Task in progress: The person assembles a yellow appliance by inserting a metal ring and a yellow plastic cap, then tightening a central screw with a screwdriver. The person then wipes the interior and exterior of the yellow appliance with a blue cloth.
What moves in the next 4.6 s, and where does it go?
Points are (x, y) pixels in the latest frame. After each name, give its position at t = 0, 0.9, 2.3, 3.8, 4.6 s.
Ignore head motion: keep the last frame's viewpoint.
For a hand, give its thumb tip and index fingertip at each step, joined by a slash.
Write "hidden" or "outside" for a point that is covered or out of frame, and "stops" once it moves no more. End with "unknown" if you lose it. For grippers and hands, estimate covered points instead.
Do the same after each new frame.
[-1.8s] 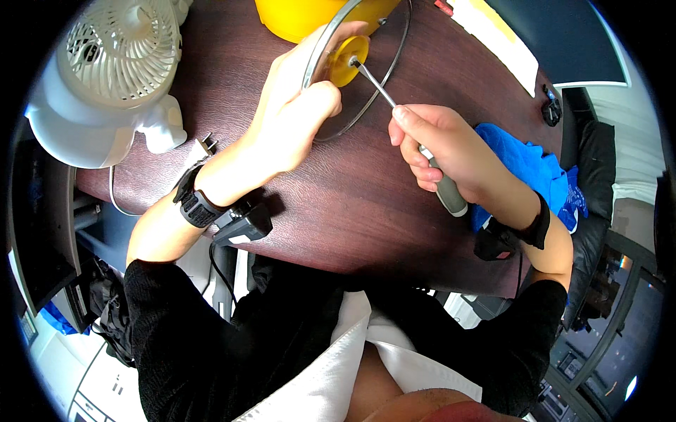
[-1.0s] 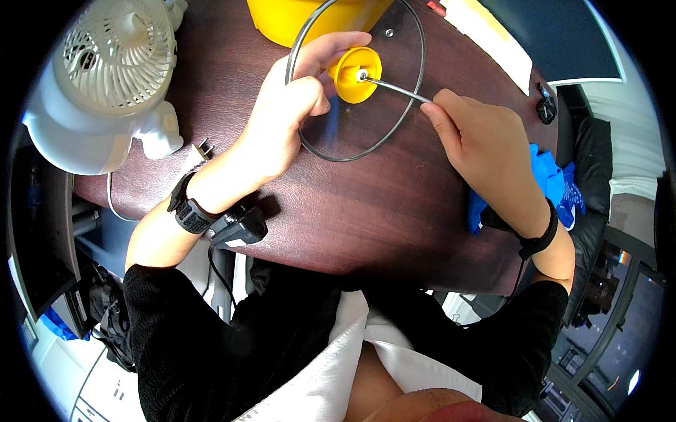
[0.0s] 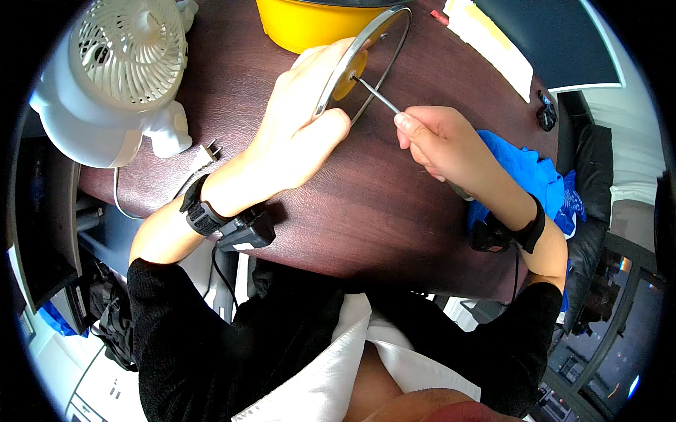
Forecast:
glass lid with yellow knob: (353, 72) (370, 88) (368, 86) (340, 63) (339, 54)
screwdriver with gray and white handle: (414, 128) (459, 100) (437, 88) (394, 108) (403, 131)
left hand: (329, 122)/(367, 39) (325, 99)/(374, 46) (328, 98)/(376, 45) (334, 134)/(346, 23) (316, 123)/(345, 19)
right hand: (396, 117)/(409, 148) (406, 115)/(447, 124) (401, 82)/(433, 96) (397, 97)/(405, 137) (383, 96)/(393, 144)

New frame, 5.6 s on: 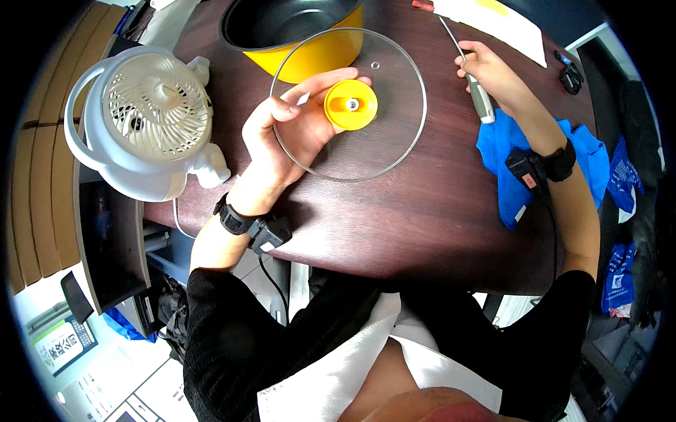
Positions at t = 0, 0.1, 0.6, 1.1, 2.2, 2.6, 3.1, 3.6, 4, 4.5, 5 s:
glass lid with yellow knob: (351, 104) (347, 103) (342, 103) (390, 123) (396, 114) (415, 124) (447, 11) (418, 7) (437, 22) stops
screwdriver with gray and white handle: (471, 76) (470, 73) (456, 66) stops
blue cloth: (523, 158) (523, 158) (529, 153) (566, 230) (517, 173) (552, 209) (571, 122) (591, 139) (578, 141) (562, 136) (538, 150)
yellow electric pot: (294, 30) (294, 30) (294, 30) (294, 30) (294, 30) (294, 30) (294, 30) (294, 30) (294, 30) (294, 30) (307, 15)
left hand: (290, 101)/(356, 70) (287, 99)/(353, 70) (284, 99)/(355, 67) (316, 91)/(385, 70) (300, 63)/(381, 66) (318, 49)/(398, 61) outside outside (360, 37)/(365, 44) (235, 24)/(225, 43) (268, 34)/(266, 10)
right hand: (457, 59)/(457, 43) (457, 61)/(453, 44) (497, 150)/(508, 113) (489, 110)/(495, 79) (363, 138)/(361, 114) (500, 98)/(497, 85) unknown

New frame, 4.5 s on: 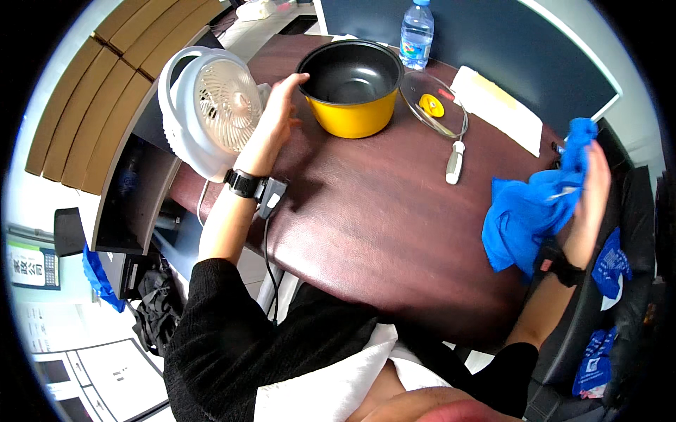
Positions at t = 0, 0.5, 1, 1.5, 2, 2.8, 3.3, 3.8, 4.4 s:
blue cloth: (530, 209) (508, 215) (427, 142) (466, 188) (428, 217) (413, 254) (454, 242) (456, 218) (448, 236)
yellow electric pot: (352, 87) (360, 87) (373, 132) (392, 133) (396, 130) (409, 156) (393, 156) (386, 141) (390, 139)
left hand: (306, 73)/(289, 83) (328, 91)/(331, 71) (349, 117)/(338, 64) (367, 121)/(381, 83) (373, 120)/(382, 83) (406, 162)/(402, 100) (368, 165)/(375, 92) (369, 97)/(372, 83) (379, 89)/(380, 81)
right hand: (588, 146)/(588, 138) (504, 196)/(510, 176) (432, 147)/(427, 115) (364, 164)/(362, 154) (370, 163)/(370, 172) (369, 195)/(369, 188) (442, 180)/(435, 163) (440, 154)/(440, 145) (401, 123)/(402, 113)

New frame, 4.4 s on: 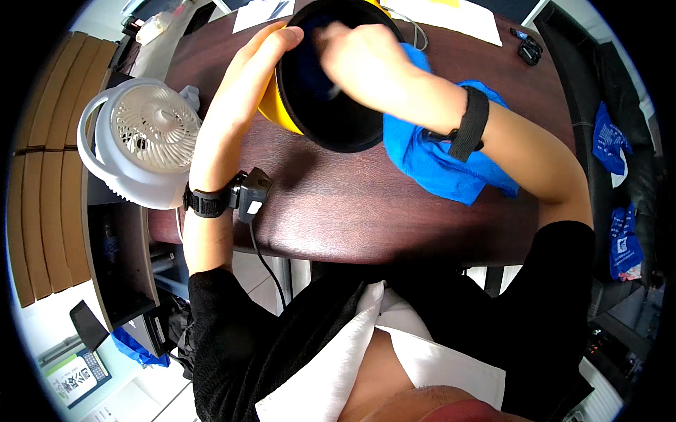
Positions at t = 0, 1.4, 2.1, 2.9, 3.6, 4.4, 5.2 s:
blue cloth: (438, 156) (437, 162) (431, 170) (431, 181) (387, 158) (422, 150) (435, 168)
yellow electric pot: (330, 76) (371, 77) (315, 94) (321, 91) (314, 84) (319, 92) (321, 90)
left hand: (290, 29)/(293, 24) (317, 46)/(314, 39) (298, 57)/(276, 36) (288, 46)/(290, 29) (298, 46)/(283, 36) (337, 89)/(277, 35) (313, 69)/(263, 36)
right hand: (337, 56)/(333, 46) (344, 93)/(348, 63) (379, 128)/(368, 114) (353, 155)/(364, 147) (312, 58)/(312, 47) (375, 43)/(377, 24) (373, 90)/(368, 78)

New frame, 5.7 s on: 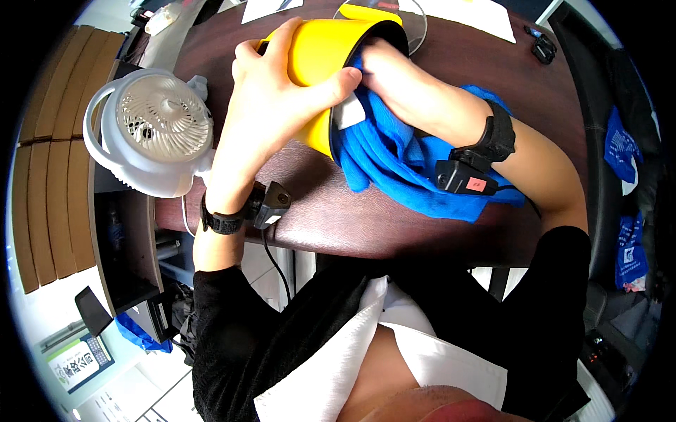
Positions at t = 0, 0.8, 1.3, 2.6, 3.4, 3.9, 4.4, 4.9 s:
blue cloth: (412, 158) (433, 165) (406, 160) (404, 148) (416, 116) (393, 106) (416, 137) (470, 78)
yellow electric pot: (333, 76) (333, 79) (332, 70) (313, 69) (292, 75) (287, 61) (284, 44) (290, 48)
left hand: (351, 86)/(295, 26) (349, 95)/(291, 25) (346, 87)/(284, 24) (299, 67)/(254, 31) (203, 84)/(241, 61) (218, 75)/(264, 56) (207, 79)/(246, 57) (229, 63)/(308, 48)
right hand: (332, 66)/(319, 61) (348, 85)/(336, 75) (335, 49)/(338, 37) (334, 60)/(328, 63) (378, 40)/(379, 13) (366, 83)/(361, 49) (357, 131)/(338, 116) outside

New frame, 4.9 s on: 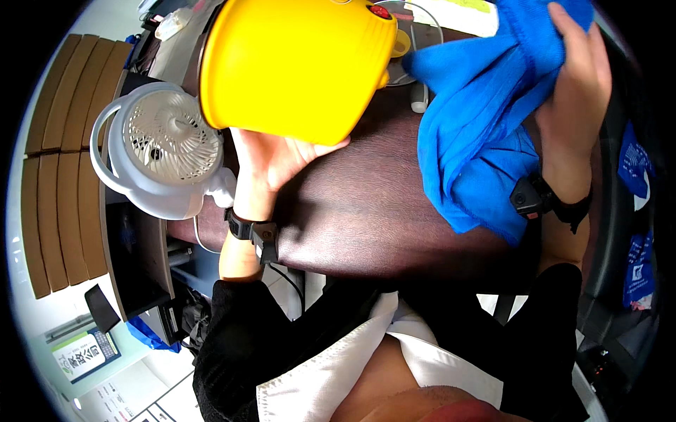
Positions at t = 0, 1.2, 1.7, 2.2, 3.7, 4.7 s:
blue cloth: (486, 114) (460, 159) (444, 160) (406, 175) (412, 166) (503, 131)
yellow electric pot: (296, 69) (350, 105) (346, 103) (327, 94) (341, 89) (314, 84)
left hand: (233, 85)/(316, 68) (293, 105)/(325, 105) (261, 96)/(274, 88) (241, 83)/(268, 78) (252, 84)/(278, 80) (220, 85)/(239, 81)
right hand: (559, 11)/outside (403, 84)/(416, 9) (366, 84)/(377, 13) (348, 96)/(327, 63) (407, 149)/(388, 122) (420, 95)/(451, 103)

